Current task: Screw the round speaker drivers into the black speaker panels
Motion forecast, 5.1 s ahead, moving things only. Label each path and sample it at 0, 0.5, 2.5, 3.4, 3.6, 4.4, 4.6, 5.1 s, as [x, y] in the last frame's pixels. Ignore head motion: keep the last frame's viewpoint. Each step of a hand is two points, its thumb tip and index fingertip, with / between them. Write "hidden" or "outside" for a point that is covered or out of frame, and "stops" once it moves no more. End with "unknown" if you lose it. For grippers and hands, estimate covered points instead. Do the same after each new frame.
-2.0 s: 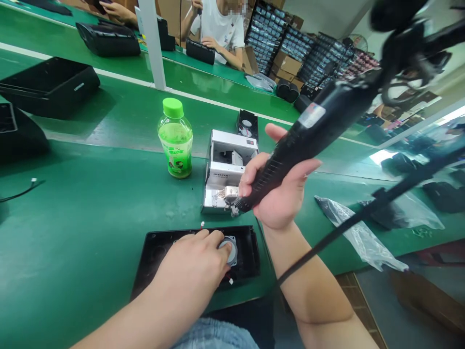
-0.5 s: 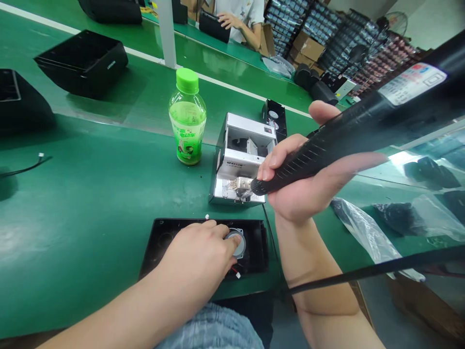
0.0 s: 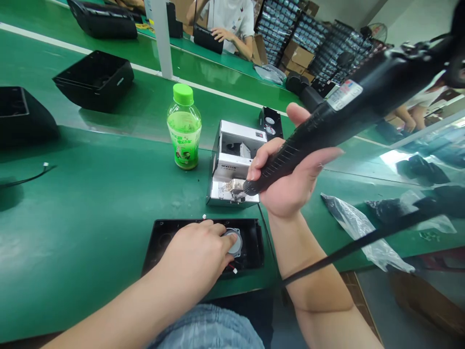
black electric screwdriver: [327, 124] [353, 193] [324, 188] [311, 193] [312, 213] [354, 190] [332, 147] [338, 179]
right hand: [330, 147]/[282, 113] outside/[342, 148] [358, 182]/[298, 165] [339, 204]/[292, 174] [298, 210]/[289, 186] [418, 184]/[327, 151] [408, 153]/[305, 132] [438, 166]/[324, 133]

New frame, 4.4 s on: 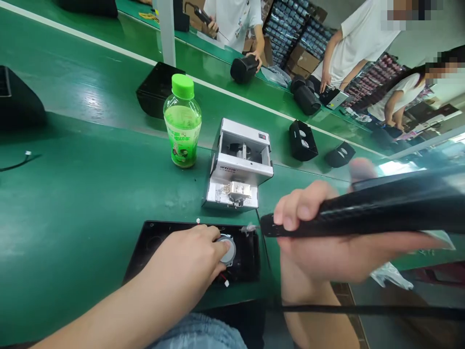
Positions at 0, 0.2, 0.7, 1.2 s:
black electric screwdriver: [371, 207] [353, 156] [355, 193] [338, 270]

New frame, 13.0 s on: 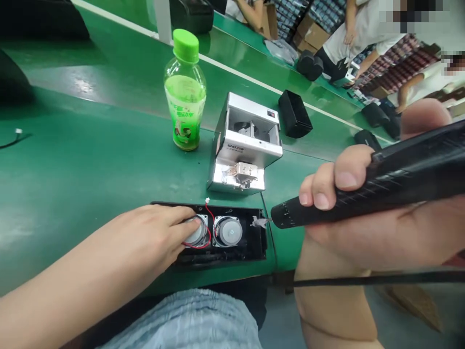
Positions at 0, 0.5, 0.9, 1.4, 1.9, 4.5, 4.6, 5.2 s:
black electric screwdriver: hidden hidden hidden [365, 100] [331, 182] hidden hidden [304, 150]
left hand: [183, 234]/[198, 232] [187, 233]/[197, 235] [183, 230]/[199, 229] [181, 229]/[202, 226] [182, 239]/[198, 236] [191, 240]/[204, 219] [188, 238]/[197, 224] [188, 240]/[192, 225]

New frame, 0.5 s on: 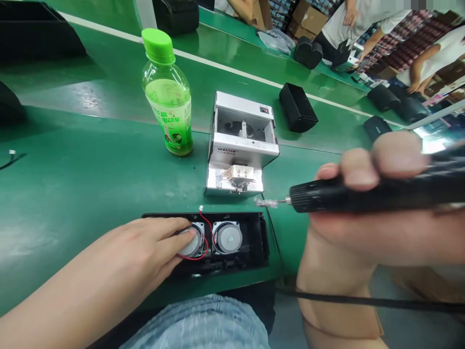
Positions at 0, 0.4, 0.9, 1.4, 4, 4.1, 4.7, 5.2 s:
black electric screwdriver: hidden hidden [362, 87] hidden hidden hidden [286, 158] [264, 176]
left hand: [180, 247]/[194, 246] [176, 244]/[196, 240] [173, 244]/[198, 237] [177, 252]/[195, 247] [184, 255]/[197, 231] [182, 251]/[192, 235] [186, 251]/[190, 235] [185, 251]/[193, 232]

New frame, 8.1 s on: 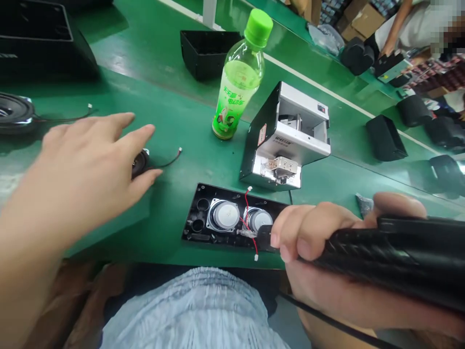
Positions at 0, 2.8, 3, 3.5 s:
black electric screwdriver: [378, 247] hidden outside outside
round black speaker driver with wire: [137, 162] [117, 159] stops
left hand: [161, 171]/[162, 136] [224, 227]/[225, 239] [219, 224]/[217, 236] [214, 224]/[217, 230]

